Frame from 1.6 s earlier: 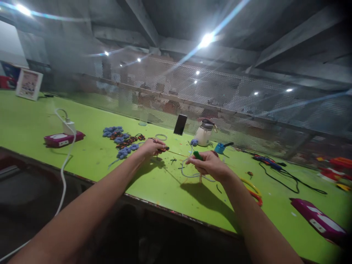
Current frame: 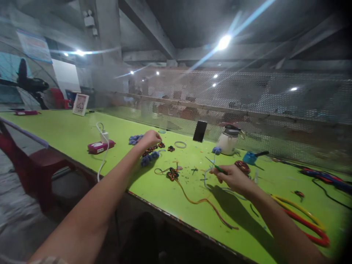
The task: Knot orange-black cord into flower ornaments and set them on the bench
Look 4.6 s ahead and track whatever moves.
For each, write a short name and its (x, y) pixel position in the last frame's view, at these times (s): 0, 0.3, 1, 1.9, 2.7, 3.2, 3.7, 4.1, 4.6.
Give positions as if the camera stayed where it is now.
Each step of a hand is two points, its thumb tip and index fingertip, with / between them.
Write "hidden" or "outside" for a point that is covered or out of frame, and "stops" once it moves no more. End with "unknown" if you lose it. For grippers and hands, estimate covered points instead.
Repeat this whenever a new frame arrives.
green-handled hook tool: (216, 167) (215, 170) (219, 163) (225, 161) (221, 162) stops
small orange-black knotted flower: (171, 149) (176, 147) (190, 140) (207, 169) (205, 172) (205, 170) (202, 166) (203, 167) (206, 172)
right hand: (212, 170)/(218, 181) (210, 171)/(216, 181) (212, 166)/(209, 171) (214, 167)/(214, 168) (212, 167)/(212, 173) (211, 167)/(212, 171) (209, 168)/(209, 171) stops

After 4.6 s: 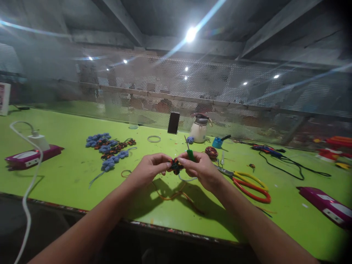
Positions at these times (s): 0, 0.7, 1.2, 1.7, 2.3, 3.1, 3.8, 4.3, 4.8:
green-handled hook tool: (190, 153) (185, 158) (185, 159) (177, 163) (175, 163) (176, 163) (176, 164) (179, 162) (181, 167)
small orange-black knotted flower: (176, 166) (175, 175) (174, 170) (169, 164) (168, 166) (168, 166) (168, 167) (171, 170) (173, 173)
left hand: (173, 165)/(174, 164) (177, 173)/(176, 171) (176, 170)/(174, 168) (172, 164)/(169, 164) (171, 166)/(169, 165) (169, 167)/(169, 166) (169, 167)/(169, 166) (174, 169)/(173, 168) (173, 170)/(172, 166)
right hand: (180, 160)/(179, 162) (178, 168)/(178, 169) (180, 165)/(176, 163) (189, 167)/(178, 163) (188, 166)/(176, 163) (190, 168)/(177, 164) (190, 170)/(177, 166) (189, 165)/(180, 164) (187, 170)/(181, 171)

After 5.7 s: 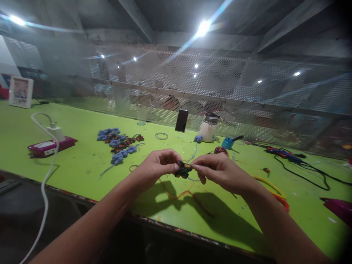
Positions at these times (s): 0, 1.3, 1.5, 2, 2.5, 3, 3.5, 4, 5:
green-handled hook tool: (190, 165) hidden hidden (197, 181) (176, 173) (148, 195) (161, 195) (162, 196) (161, 182)
small orange-black knotted flower: (183, 169) (183, 172) (181, 170) (178, 167) (162, 165) (138, 179) (161, 175) (158, 176) (158, 169)
orange-black flower ornament with ring and cord tails: (171, 195) (171, 195) (171, 195) (171, 195) (171, 195) (153, 170) (171, 165) (164, 160) hidden
left hand: (182, 168)/(181, 164) (182, 169)/(183, 166) (182, 167)/(183, 165) (183, 161)/(183, 162) (164, 156)/(165, 153) (146, 168)/(147, 169) (169, 170)/(167, 172) (167, 170)/(166, 170) (164, 161)/(166, 161)
right hand: (195, 168)/(190, 173) (190, 166)/(186, 172) (187, 164)/(185, 170) (182, 166)/(182, 172) (189, 177)/(188, 179) (177, 187)/(179, 192) (177, 163)/(178, 164) (160, 158)/(163, 160) (160, 179)/(165, 180)

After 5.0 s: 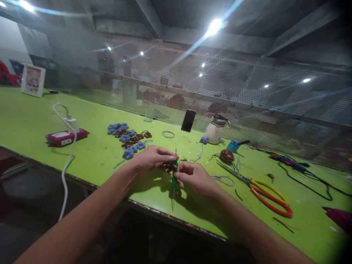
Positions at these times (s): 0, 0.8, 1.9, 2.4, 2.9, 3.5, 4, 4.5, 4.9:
green-handled hook tool: (174, 180) (186, 173) (195, 172) (194, 175) (191, 178) (198, 193) (194, 181) (200, 173) (211, 168)
small orange-black knotted flower: (171, 166) (169, 173) (170, 174) (169, 174) (170, 176) (171, 178) (173, 178) (174, 174) (174, 173)
orange-black flower ornament with ring and cord tails: hidden (177, 165) (180, 165) (179, 165) (179, 169) (181, 181) (181, 176) (186, 167) (189, 174)
left hand: (178, 159)/(178, 159) (173, 170)/(178, 166) (172, 170)/(182, 163) (171, 169)/(181, 163) (173, 172)/(179, 169) (174, 176)/(179, 174) (178, 175)/(184, 167) (178, 171)/(182, 164) (177, 170)/(182, 161)
right hand: (173, 176)/(177, 178) (195, 179)/(190, 180) (203, 178)/(198, 180) (205, 179)/(200, 182) (203, 181)/(195, 184) (210, 194)/(201, 197) (202, 181)/(195, 181) (208, 177)/(201, 171) (218, 169)/(214, 170)

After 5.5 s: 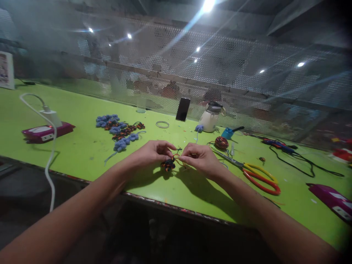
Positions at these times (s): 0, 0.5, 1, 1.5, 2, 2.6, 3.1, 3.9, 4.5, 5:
small orange-black knotted flower: (168, 164) (166, 162) (166, 160) (172, 158) (172, 151) (172, 152) (178, 152) (178, 157) (175, 171) (184, 149)
orange-black flower ornament with ring and cord tails: (178, 158) (177, 160) (183, 154) (182, 152) (181, 151) hidden hidden (166, 171) (161, 172) (172, 151)
left hand: (172, 160)/(176, 151) (170, 158)/(173, 151) (172, 157)/(174, 150) (173, 158)/(178, 144) (171, 153)/(177, 144) (173, 152)/(176, 146) (177, 151)/(180, 142) (180, 156)/(181, 160) (183, 163)/(182, 166) (175, 162)/(176, 170)
right hand: (178, 159)/(182, 162) (180, 167)/(182, 170) (207, 142)/(200, 143) (188, 152)/(184, 151) (179, 158)/(180, 166) (174, 163)/(171, 160) (183, 151)/(181, 160) (184, 156)/(183, 155) (180, 166)/(186, 173) (189, 150)/(199, 159)

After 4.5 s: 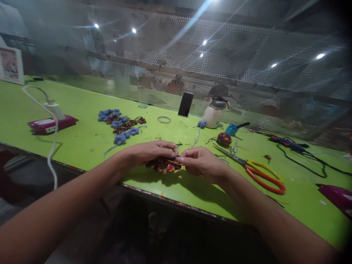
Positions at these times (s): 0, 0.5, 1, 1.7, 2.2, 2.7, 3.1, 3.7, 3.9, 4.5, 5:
green-handled hook tool: (214, 154) (214, 154) (214, 154) (214, 154) (214, 154) (214, 154) (214, 154) (214, 154) (209, 152) (230, 127) (193, 137)
small orange-black knotted flower: (173, 164) (182, 143) (177, 146) (173, 148) (176, 151) (176, 156) (177, 151) (176, 132) (176, 122) (178, 136) (182, 135)
orange-black flower ornament with ring and cord tails: (158, 165) (170, 144) (163, 139) (160, 138) (163, 140) (168, 144) (167, 141) (167, 122) (169, 113) (171, 123) (172, 122)
left hand: (181, 157)/(180, 160) (172, 155)/(173, 163) (179, 144)/(181, 146) (176, 144)/(175, 147) (178, 148)/(180, 149) (178, 152)/(182, 153) (178, 149)/(181, 150) (177, 132)/(178, 133) (177, 122)/(179, 123) (182, 132)/(183, 135) (184, 133)/(185, 134)
right hand: (178, 159)/(184, 167) (187, 144)/(198, 153) (182, 145)/(182, 155) (179, 161)/(176, 168) (187, 151)/(183, 156) (193, 145)/(194, 151) (202, 138)/(199, 137) (205, 138)/(203, 140) (208, 156)/(204, 154) (225, 135)/(223, 135) (199, 149)/(191, 148)

